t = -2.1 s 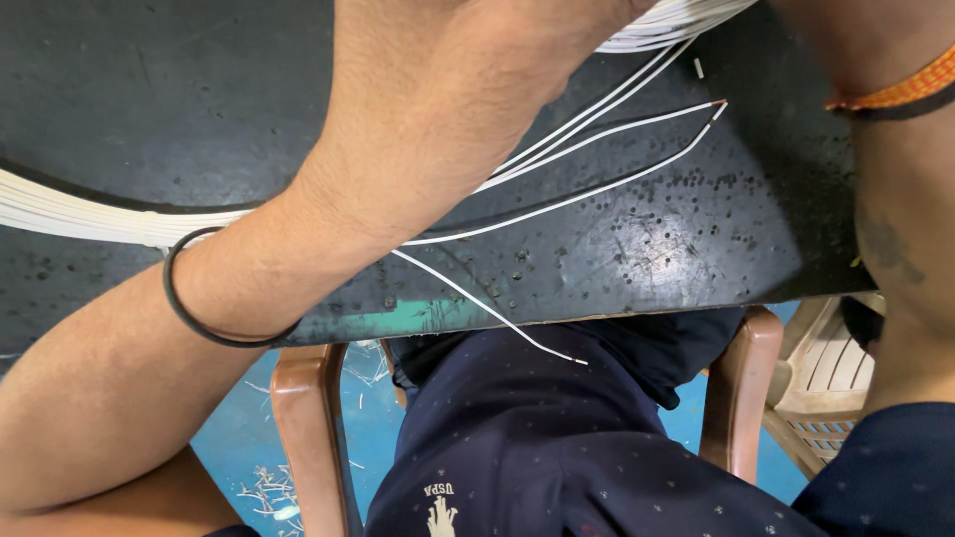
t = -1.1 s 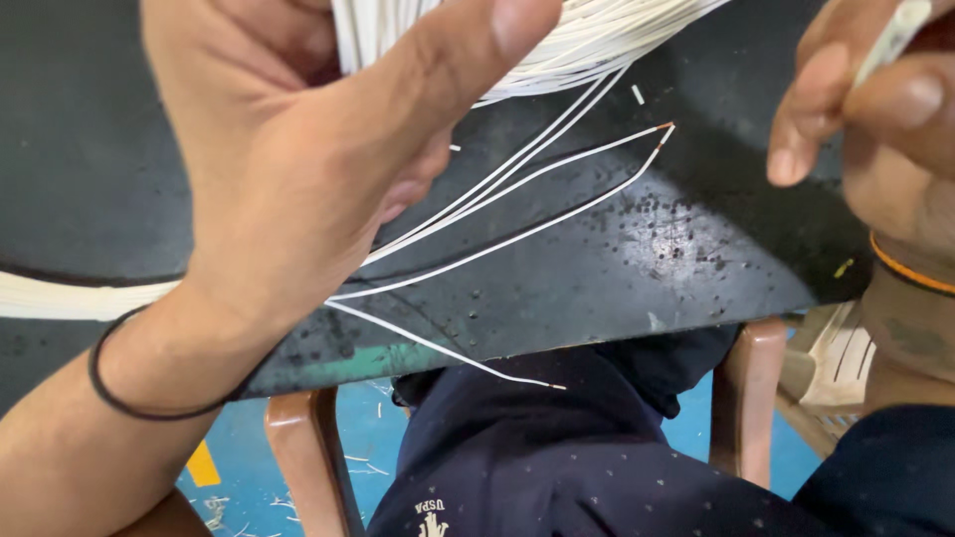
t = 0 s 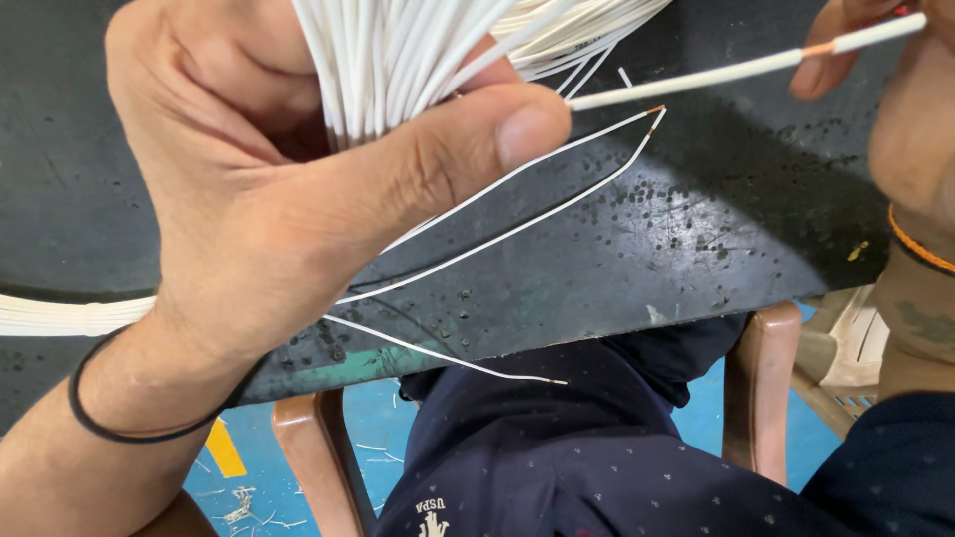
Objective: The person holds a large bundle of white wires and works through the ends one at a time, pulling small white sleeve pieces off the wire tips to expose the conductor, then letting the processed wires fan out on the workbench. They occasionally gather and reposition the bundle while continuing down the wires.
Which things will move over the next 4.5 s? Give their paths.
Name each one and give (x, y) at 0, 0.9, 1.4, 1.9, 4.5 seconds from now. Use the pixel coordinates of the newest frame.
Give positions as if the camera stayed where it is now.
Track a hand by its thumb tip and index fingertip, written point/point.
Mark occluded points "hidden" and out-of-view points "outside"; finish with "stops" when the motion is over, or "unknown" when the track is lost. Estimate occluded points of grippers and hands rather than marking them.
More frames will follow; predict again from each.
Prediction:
bundle of white wires: (380, 75) (397, 29) (407, 16) outside outside
small white sleeve: hidden (937, 17) (899, 10) outside hidden
single white wire: (716, 76) (721, 68) (713, 51) (705, 20) (548, 185)
left hand: (515, 126)/(479, 115) (532, 82)/(492, 74) (531, 58)/(493, 68) outside/(509, 35) outside
right hand: (952, 24)/(856, 54) (938, 12)/(868, 55) (908, 40)/(875, 58) (849, 45)/(821, 27) outside

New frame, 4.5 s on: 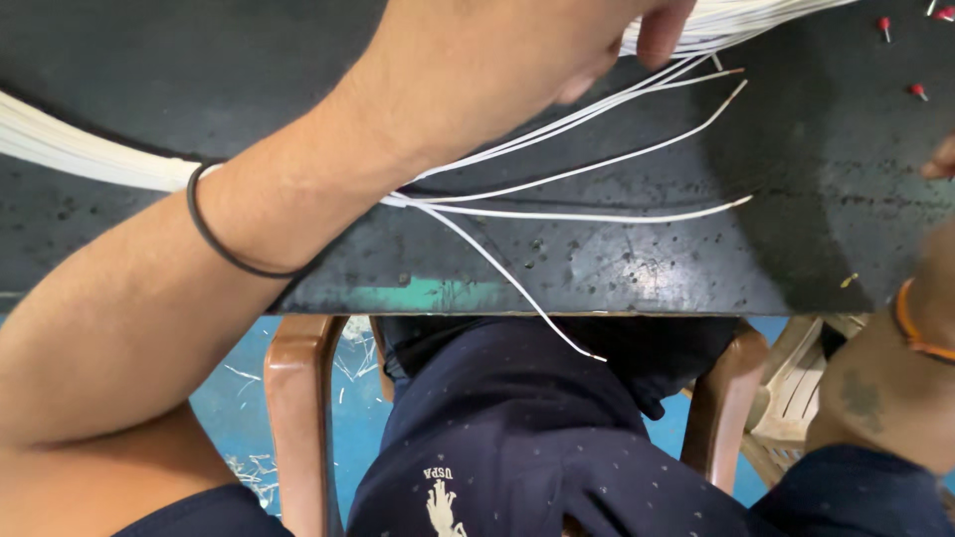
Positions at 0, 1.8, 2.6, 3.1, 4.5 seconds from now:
bundle of white wires: (149, 170) (186, 176) (557, 59) (550, 59) outside
left hand: (610, 20)/(626, 44) outside/(578, 72) outside/(616, 1) outside/(595, 43) outside
right hand: (892, 113)/(877, 113) (761, 12)/(761, 35) (895, 94)/(854, 124) (907, 88)/(865, 116) (924, 85)/(878, 97)

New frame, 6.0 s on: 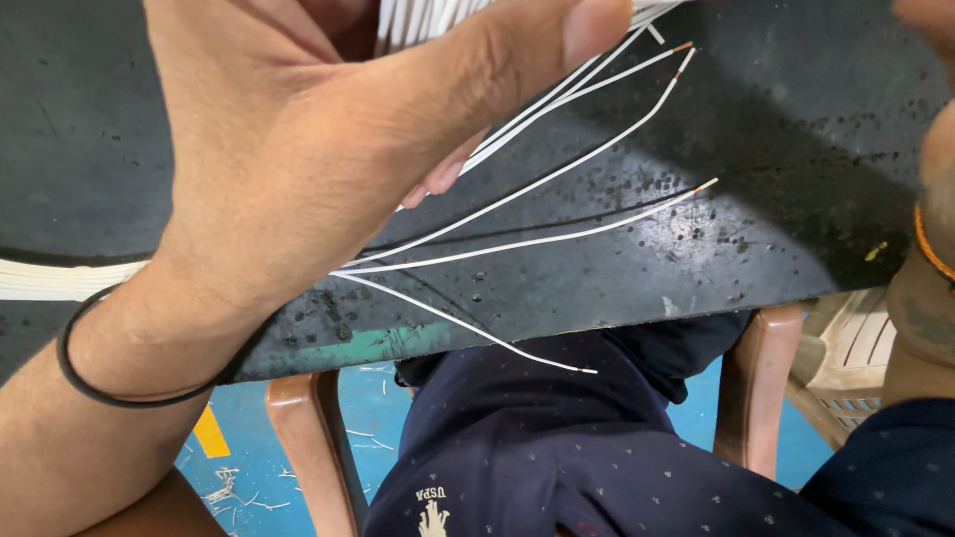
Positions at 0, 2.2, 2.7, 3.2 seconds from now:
bundle of white wires: (421, 21) hidden hidden (4, 338)
single white wire: hidden (546, 398) (591, 201) (535, 134)
right hand: (916, 53)/(879, 48) outside (734, 325)/(738, 295) (772, 97)/(777, 75)

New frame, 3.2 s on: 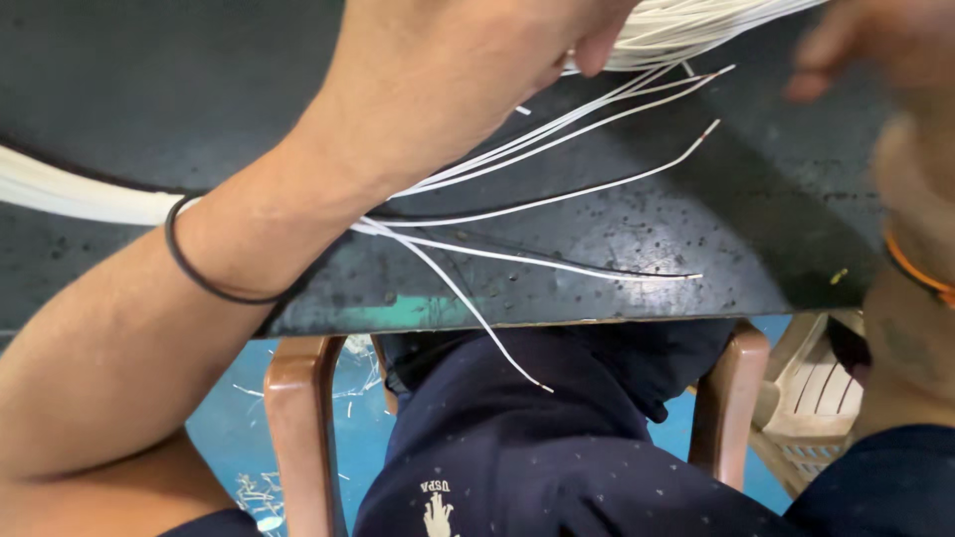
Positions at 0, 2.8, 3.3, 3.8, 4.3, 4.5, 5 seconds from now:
bundle of white wires: (134, 206) (153, 194) (248, 149) (292, 114) outside outside outside
small white sleeve: hidden (848, 14) (854, 129) (882, 69) hidden hidden hidden
single white wire: hidden hidden hidden hidden hidden outside (793, 37)
left hand: outside/(610, 38) outside/(571, 14) (501, 18)/(523, 49) outside/(569, 27) outside (695, 22)/(674, 12) (695, 38)/(680, 21)
right hand: (813, 109)/(815, 94) (820, 34)/(792, 49) (826, 140)/(854, 129) (860, 108)/(855, 93) (909, 86)/(877, 76) (906, 90)/(865, 86) (924, 97)/(855, 96)

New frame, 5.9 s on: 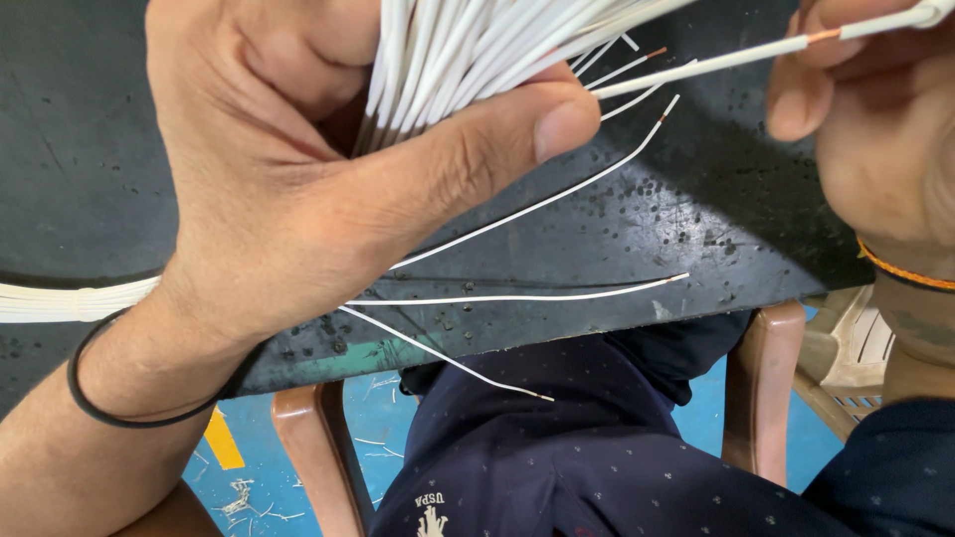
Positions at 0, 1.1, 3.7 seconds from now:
bundle of white wires: (440, 67) (449, 66) (7, 352)
small white sleeve: (933, 10) (856, 26) hidden
single white wire: (709, 66) (690, 62) (591, 144)
left hand: (544, 128)/(516, 107) (552, 110)/(527, 103) (415, 42)/(416, 130)
right hand: outside/(830, 89) (814, 126)/(772, 91) (820, 70)/(790, 90)

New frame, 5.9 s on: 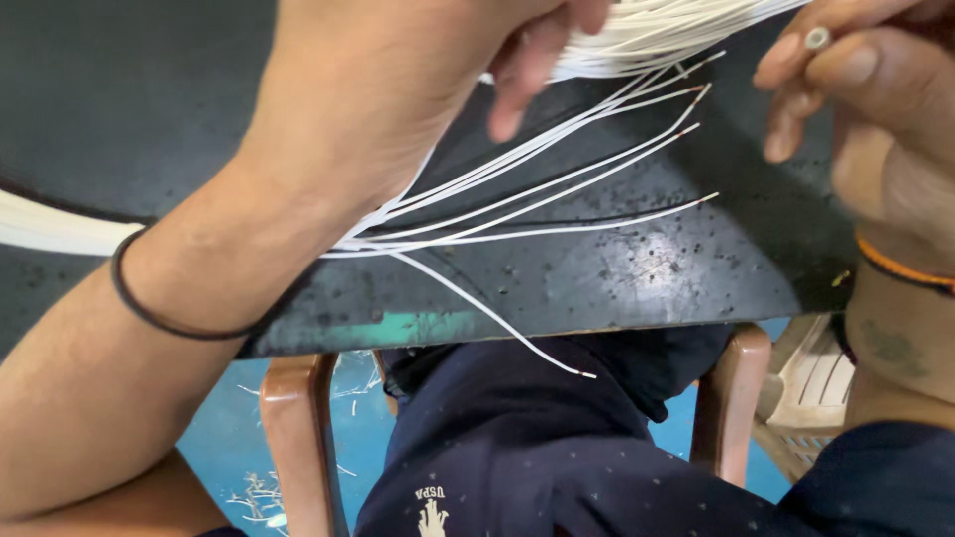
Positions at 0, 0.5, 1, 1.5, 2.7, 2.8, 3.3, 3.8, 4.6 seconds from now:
bundle of white wires: (97, 236) (477, 65) (485, 56) outside outside outside outside outside outside
small white sleeve: (816, 39) (850, 111) (821, 76) (838, 55) outside (898, 7) (900, 61) (916, 100) (784, 88)
left hand: outside/(581, 4) outside/(540, 37) outside outside (648, 48)/(631, 15) (632, 71)/(627, 20) (651, 55)/(643, 9) (657, 39)/(641, 10) (701, 66)/(691, 20)
right hand: (853, 65)/(828, 79) (866, 111)/(816, 109) (846, 82)/(832, 62) (890, 45)/outside outside/(924, 30) outside/(924, 39) (954, 66)/(935, 54) outside (780, 134)/(788, 56)

